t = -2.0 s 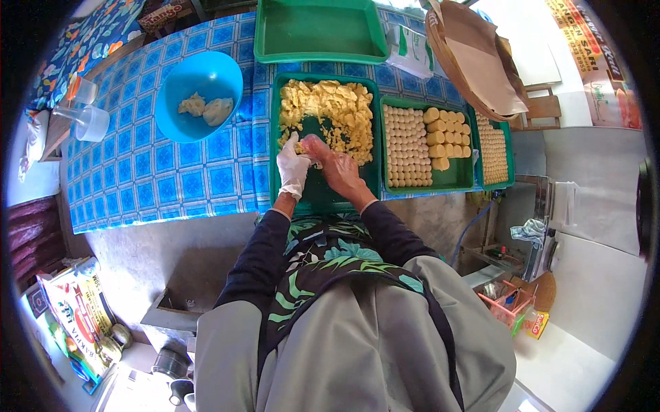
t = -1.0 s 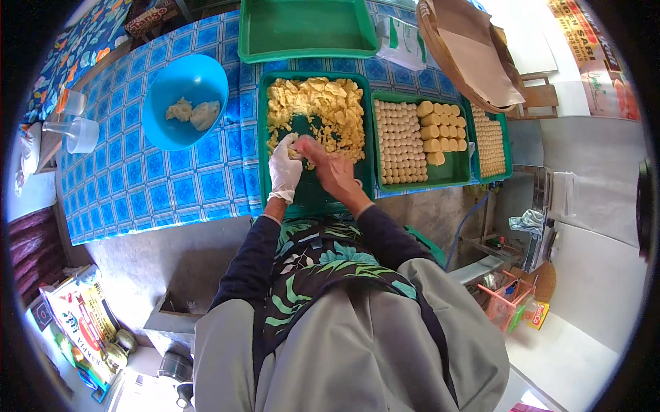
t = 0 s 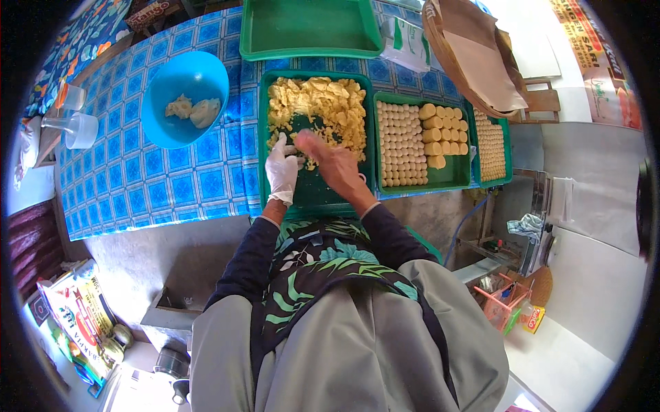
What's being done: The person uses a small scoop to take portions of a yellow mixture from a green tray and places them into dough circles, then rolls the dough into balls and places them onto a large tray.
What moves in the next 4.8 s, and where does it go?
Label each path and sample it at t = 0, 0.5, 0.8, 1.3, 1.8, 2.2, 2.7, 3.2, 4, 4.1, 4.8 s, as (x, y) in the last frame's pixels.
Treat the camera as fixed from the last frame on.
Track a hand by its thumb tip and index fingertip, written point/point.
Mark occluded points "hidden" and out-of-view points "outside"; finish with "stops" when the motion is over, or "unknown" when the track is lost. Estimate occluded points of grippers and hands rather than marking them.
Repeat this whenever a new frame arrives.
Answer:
pink plastic spatula: (317, 151) (315, 152) (333, 163) (310, 144) (335, 166) (336, 168) (338, 171) (340, 174) (340, 174) (340, 174) (318, 147)
small ring mold: (294, 150) (292, 146) (302, 141) (293, 138) (305, 142) (304, 146) (295, 173) (291, 166) hidden hidden (298, 139)
molded yellow filling disc: hidden hidden hidden hidden (305, 140) (305, 144) (294, 139) (448, 167) hidden hidden hidden
left hand: (291, 156)/(282, 131) (295, 157)/(284, 132) (295, 153)/(289, 128) (298, 145)/(292, 125) (303, 147)/(307, 126) (308, 150)/(302, 138) (301, 177)/(296, 165) (298, 169)/(290, 158) (328, 118)/(326, 98) (329, 112)/(329, 97) (309, 146)/(296, 120)
right hand: (321, 155)/(313, 142) (314, 157)/(305, 139) (330, 162)/(323, 154) (306, 144)/(303, 140) (335, 167)/(325, 153) (303, 148)/(314, 144) (298, 153)/(295, 138) (442, 162)/(453, 161) (396, 159)/(400, 148) (367, 162)/(367, 154) (319, 152)/(315, 148)

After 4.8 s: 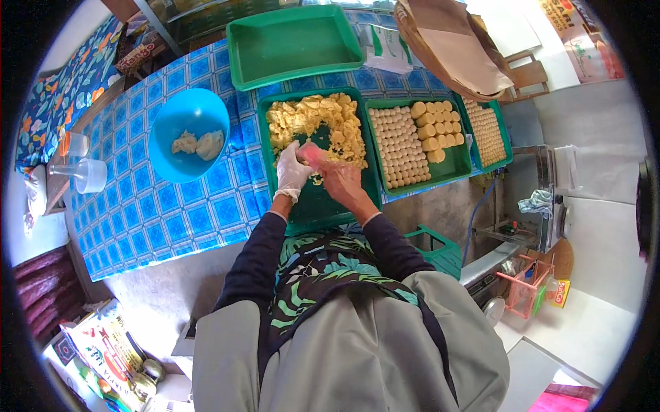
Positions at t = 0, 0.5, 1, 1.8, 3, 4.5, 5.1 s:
pink plastic spatula: (321, 163) (323, 167) (319, 156) hidden (340, 180) (346, 179) (329, 161)
small ring mold: (301, 159) (303, 159) (304, 152) (311, 152) (292, 172) hidden (308, 151)
molded yellow filling disc: hidden hidden hidden (314, 153) (384, 153) hidden hidden
left hand: (312, 164)/(296, 141) (309, 164)/(294, 145) (304, 161)/(294, 135) (315, 155)/(311, 148) (302, 175)/(289, 168) (325, 152)/(320, 139) (316, 155)/(301, 132)
right hand: (322, 167)/(318, 164) (322, 173)/(317, 160) (316, 162)/(309, 150) (315, 153)/(322, 152) (390, 153)/(389, 139) (349, 185)/(346, 167) (332, 163)/(328, 158)

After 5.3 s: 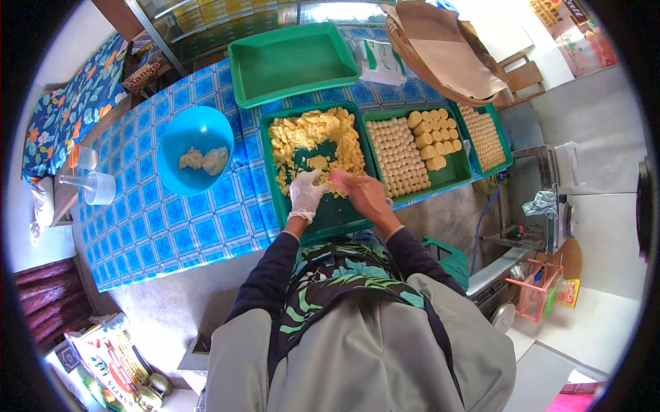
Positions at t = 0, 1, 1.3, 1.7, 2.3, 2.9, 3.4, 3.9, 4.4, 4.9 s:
pink plastic spatula: (346, 183) (324, 169) (334, 177) (325, 168) (344, 176) (363, 183) (363, 183) (363, 183) (363, 183) (371, 213)
small ring mold: (318, 165) (305, 166) (311, 163) (307, 165) (317, 165) (308, 193) (299, 192) (297, 192) (301, 189) (315, 207)
molded yellow filling disc: hidden hidden (312, 162) (315, 162) (318, 163) (313, 164) (403, 165) (439, 165) hidden hidden
left hand: (322, 185)/(315, 171) (310, 168)/(299, 151) (310, 178)/(298, 152) (312, 178)/(302, 150) (321, 170)/(318, 157) (312, 199)/(301, 192) (308, 196)/(294, 186) (307, 197)/(293, 187) (309, 196)/(295, 184) (322, 215)/(311, 198)
right hand: (346, 184)/(339, 174) (323, 176)/(313, 161) (333, 176)/(328, 171) (321, 169)/(314, 160) (328, 164)/(329, 162) (313, 172)/(314, 164) (410, 160)/(406, 158) (446, 165)/(451, 159) (417, 162)/(418, 150) (367, 217)/(370, 215)

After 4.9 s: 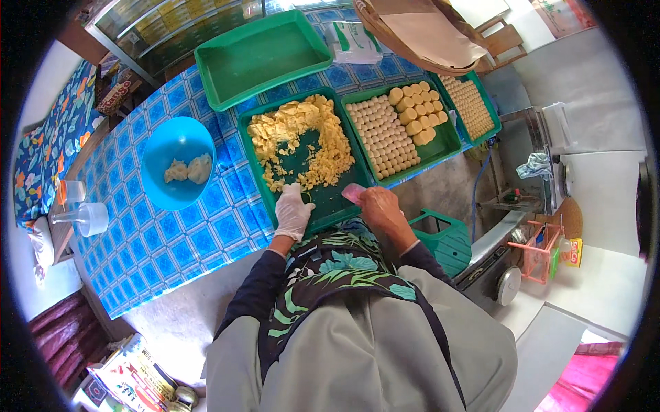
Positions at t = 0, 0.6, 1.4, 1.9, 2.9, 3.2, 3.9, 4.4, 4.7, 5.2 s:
pink plastic spatula: (362, 197) (342, 163) (325, 158) (327, 163) (316, 170) (337, 183) (348, 185) (356, 186) stops
small ring mold: (305, 198) (306, 178) (307, 154) (305, 154) (296, 169) (305, 165) (307, 169) (293, 191) stops
molded yellow filling disc: hidden hidden hidden hidden hidden (306, 164) (308, 167) (302, 166) (432, 135) (432, 130)
left hand: (313, 204)/(300, 189) (316, 156)/(310, 137) (312, 155)/(300, 142) (311, 165)/(304, 140) (304, 179)/(290, 153) (305, 178)/(297, 153) (308, 173)/(301, 164) (302, 195)/(291, 186) (300, 195)/(288, 184) (303, 192)/(290, 181)
right hand: (359, 200)/(362, 198) (335, 166)/(339, 158) (325, 166)/(318, 148) (328, 169)/(314, 148) (316, 174)/(305, 164) (334, 185)/(321, 172) (302, 172)/(312, 163) (305, 171)/(304, 161) (418, 136)/(429, 121) (427, 141)/(443, 116)

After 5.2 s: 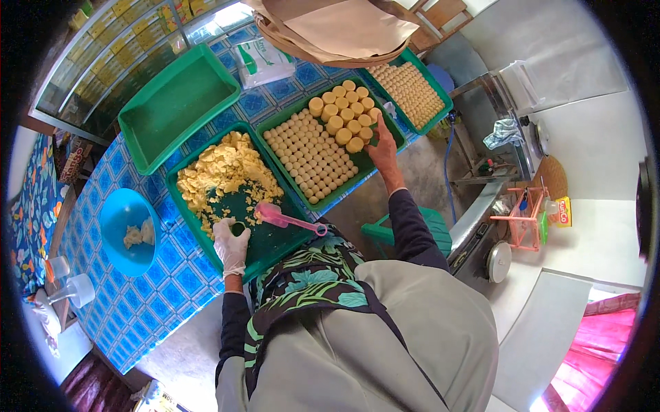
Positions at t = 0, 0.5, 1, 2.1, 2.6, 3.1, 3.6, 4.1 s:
pink plastic spatula: (287, 219) (287, 219) (287, 219) (295, 220) (253, 182) (247, 192) (245, 201) (255, 192)
small ring mold: (237, 229) (238, 227) (238, 228) (235, 196) (234, 197) (234, 198) (231, 192) (230, 189)
left hand: (247, 230)/(232, 222) (248, 230)/(233, 222) (248, 229)/(233, 220) (245, 200)/(231, 189) (239, 187)/(226, 176) (235, 205)/(217, 184) (233, 205)/(219, 186) (227, 189)/(220, 179)
right hand: (368, 143)/(379, 113) (366, 145)/(380, 114) (370, 144)/(386, 124) (297, 217)/(293, 212) (249, 178)/(253, 174) (255, 194)/(245, 177) (241, 205)/(237, 192) (250, 194)/(248, 181)

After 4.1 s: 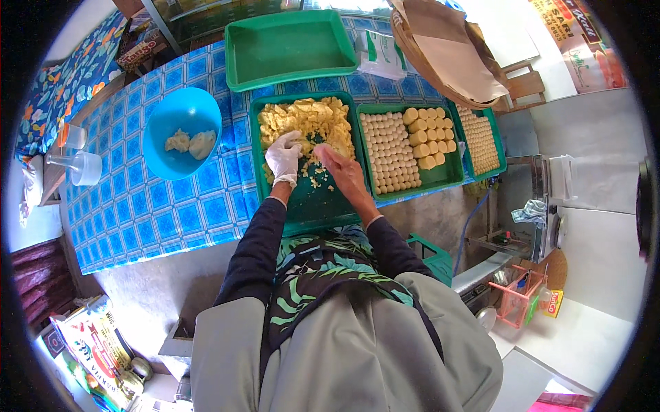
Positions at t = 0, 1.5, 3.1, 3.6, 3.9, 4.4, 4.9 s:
pink plastic spatula: (331, 160) (325, 157) hidden (338, 186) stops
small ring mold: (300, 147) (302, 156) (295, 162) (287, 177) (284, 179) (281, 178) (289, 125)
molded yellow filling disc: hidden hidden (297, 160) (335, 145) (445, 166) (436, 160) hidden
left hand: (298, 145)/(295, 133) (302, 169)/(290, 144) (299, 169)/(292, 163) (293, 181)/(283, 171) (291, 181)/(283, 170) (289, 180)/(281, 169) (298, 129)/(289, 114)
right hand: (324, 159)/(324, 148) (327, 168)/(314, 148) (300, 160)/(311, 153) (330, 158)/(337, 145) (444, 163)/(453, 158) (443, 166)/(452, 157) (390, 168)/(388, 153)

